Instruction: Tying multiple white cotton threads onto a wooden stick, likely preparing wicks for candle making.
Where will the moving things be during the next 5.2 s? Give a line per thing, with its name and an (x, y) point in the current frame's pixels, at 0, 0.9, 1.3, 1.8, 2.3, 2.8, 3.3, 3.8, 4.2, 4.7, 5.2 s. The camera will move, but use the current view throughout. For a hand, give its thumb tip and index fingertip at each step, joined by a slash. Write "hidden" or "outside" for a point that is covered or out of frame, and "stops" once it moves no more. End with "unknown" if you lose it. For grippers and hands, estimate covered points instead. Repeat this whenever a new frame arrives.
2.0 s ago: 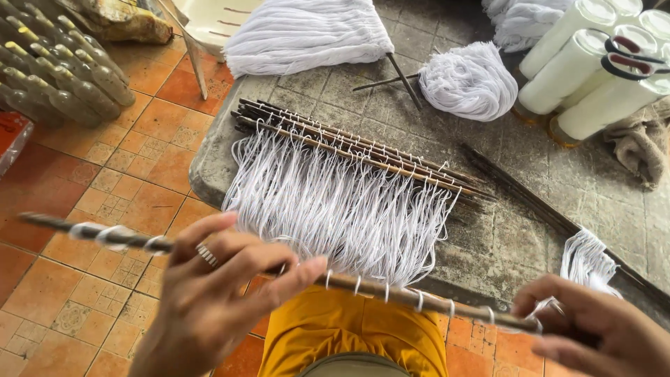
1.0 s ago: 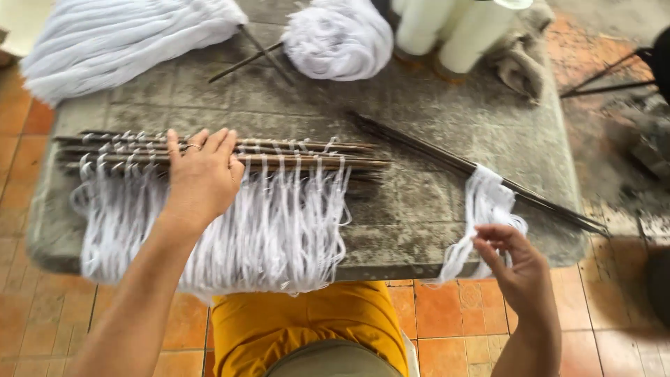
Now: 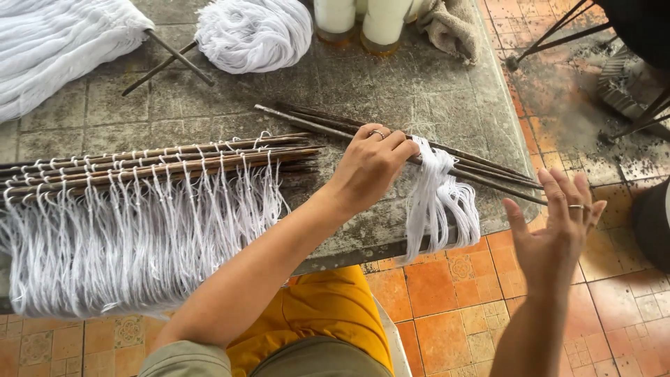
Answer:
wooden stick with white threads: (403, 154) (228, 311) (27, 217) outside (56, 181) outside (4, 256) (28, 265) (64, 238) (176, 195) (143, 236)
left hand: (400, 150)/(412, 153) (279, 365)/(271, 363) outside (240, 349)/(256, 298) (187, 373)/(181, 361) (144, 312)/(146, 297) (48, 284)/(43, 276) (152, 297)/(159, 289) outside/(24, 299) outside outside
right hand: (505, 202)/(539, 176) (389, 230)/(377, 219) (339, 299)/(321, 277) (152, 288)/(148, 265) (186, 261)/(188, 250) (196, 273)/(203, 264) (218, 271)/(225, 270) (222, 276)/(226, 268) (279, 250)/(277, 235) (324, 234)/(315, 214) (334, 226)/(331, 217)

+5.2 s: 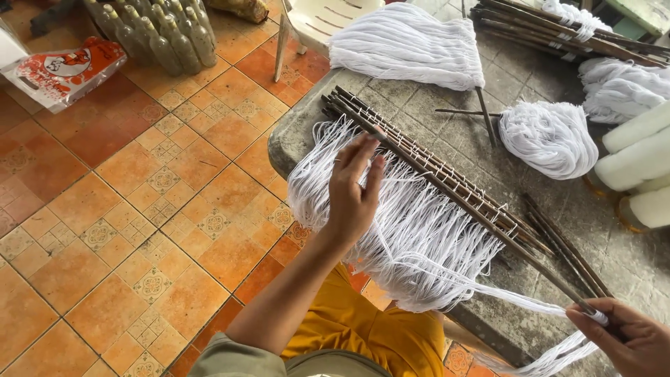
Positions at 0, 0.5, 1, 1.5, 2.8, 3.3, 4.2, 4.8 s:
wooden stick with white threads: (482, 218) (471, 215) (475, 217) (423, 154) (408, 162) (431, 171) (425, 164) (413, 152)
left hand: (379, 160)/(377, 139) (411, 179)/(405, 176) (357, 143)/(359, 132) (521, 271)/(524, 265) (479, 241)/(486, 242) (331, 122)/(342, 122) (357, 125)/(370, 128) (489, 254)/(494, 251)
right hand: (573, 321)/(570, 312) (570, 320)/(567, 309) (574, 326)/(566, 314) (534, 275)/(530, 266) (513, 274)/(511, 270) (533, 288)/(530, 280) (529, 286)/(536, 274) (523, 272)/(522, 265)

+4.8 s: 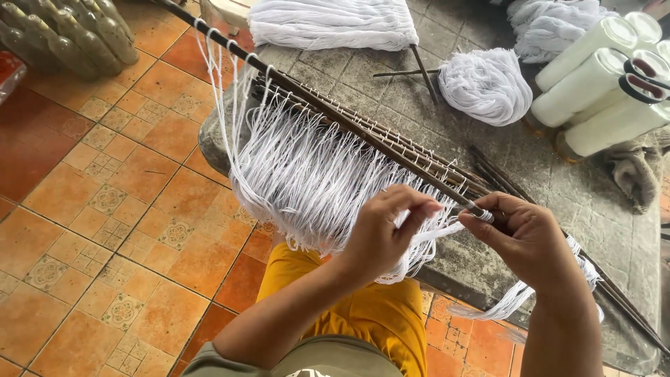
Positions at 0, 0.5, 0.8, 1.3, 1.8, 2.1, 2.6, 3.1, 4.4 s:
wooden stick with white threads: (340, 120) (350, 130) (342, 123) (350, 132) (337, 122) (348, 131) (340, 121) (348, 125) (356, 129)
left hand: (429, 214)/(434, 210) (271, 110)/(282, 113) (436, 227)/(433, 198) (296, 126)/(305, 123) (425, 213)/(428, 210) (324, 139)/(328, 140) (445, 230)/(442, 203) (385, 177)/(387, 179) (338, 151)/(341, 148)
right hand: (465, 225)/(464, 218) (469, 231)/(471, 224) (453, 223)/(453, 221) (464, 227)/(464, 227) (446, 218)/(448, 208) (456, 222)/(460, 222) (450, 214)/(459, 212) (456, 219)/(460, 215) (466, 219)/(473, 212)

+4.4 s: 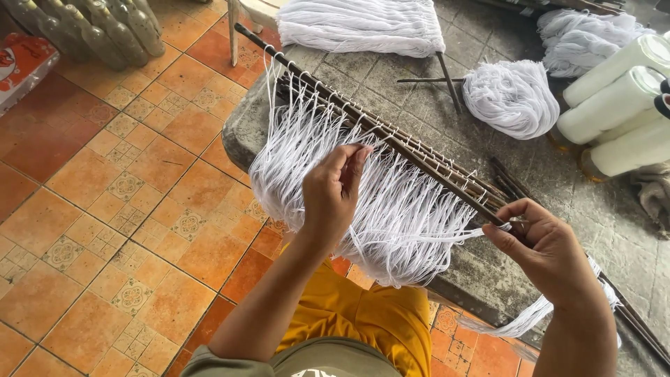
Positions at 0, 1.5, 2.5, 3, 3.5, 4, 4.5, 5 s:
wooden stick with white threads: (382, 135) (380, 133) (371, 136) (367, 140) (351, 132) (355, 125) (362, 123) (432, 78)
left hand: (363, 157)/(366, 153) (398, 181)/(400, 178) (453, 224)/(441, 221) (420, 207)/(412, 207) (446, 216)/(444, 218) (464, 254)/(460, 246) (438, 223)/(453, 209) (408, 303)/(411, 304)
right hand: (488, 233)/(496, 226) (480, 232)/(483, 228) (470, 234)/(472, 227) (492, 230)/(491, 238) (472, 235)/(474, 239) (473, 227)/(470, 219) (475, 234)/(475, 226) (632, 218)/(614, 232)

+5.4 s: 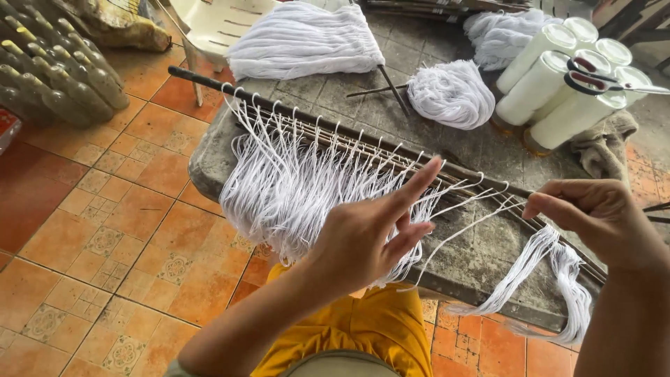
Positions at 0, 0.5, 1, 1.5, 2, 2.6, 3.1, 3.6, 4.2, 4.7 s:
wooden stick with white threads: (372, 140) (366, 153) (365, 153) (369, 155) (374, 159) (372, 159) (363, 172) (321, 203) (360, 138) (361, 139)
left hand: (433, 233)/(423, 172) (387, 206)/(363, 154) (342, 185)/(310, 136) (317, 175)/(270, 131) (325, 180)/(294, 137) (370, 201)/(361, 156) (404, 221)/(409, 197) (345, 191)/(371, 175) (362, 142)/(368, 131) (369, 143)/(368, 131)
right hand: (539, 204)/(525, 221) (513, 208)/(503, 223) (512, 206)/(500, 219) (509, 206)/(499, 222) (509, 207)/(501, 225) (508, 208)/(502, 225) (510, 225)/(499, 238) (583, 298)/(566, 289) (434, 185)/(451, 161) (434, 198)/(451, 163)

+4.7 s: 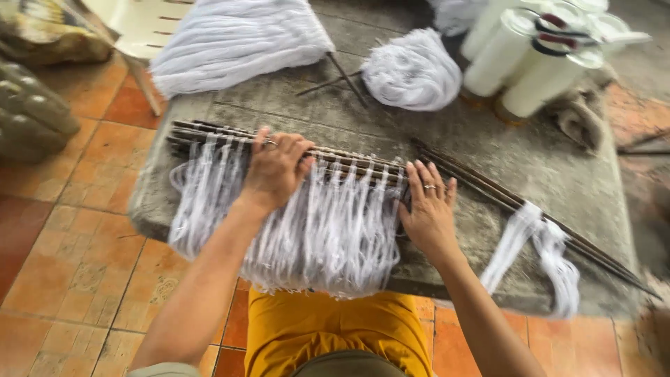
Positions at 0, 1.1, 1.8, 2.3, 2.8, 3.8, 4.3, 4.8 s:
wooden stick with white threads: (304, 155) (319, 163) hidden hidden hidden hidden hidden hidden
wooden stick with white threads: (529, 215) (543, 217) (409, 154) (272, 112) (291, 130) (240, 172) (238, 158) (245, 156)
left hand: (312, 160)/(310, 145) (519, 218)/(533, 211) (377, 223)/(286, 210) (386, 335)/(396, 305) (316, 329)/(314, 337) (379, 249)/(376, 245) (388, 255)/(383, 252) (377, 250)/(372, 249)
right hand: (396, 207)/(409, 166) (588, 281)/(610, 276) (600, 327)/(587, 300) (407, 234)/(403, 220) (422, 239)/(422, 231) (410, 253)/(407, 241) (399, 251)/(400, 245) (399, 249)/(403, 245)

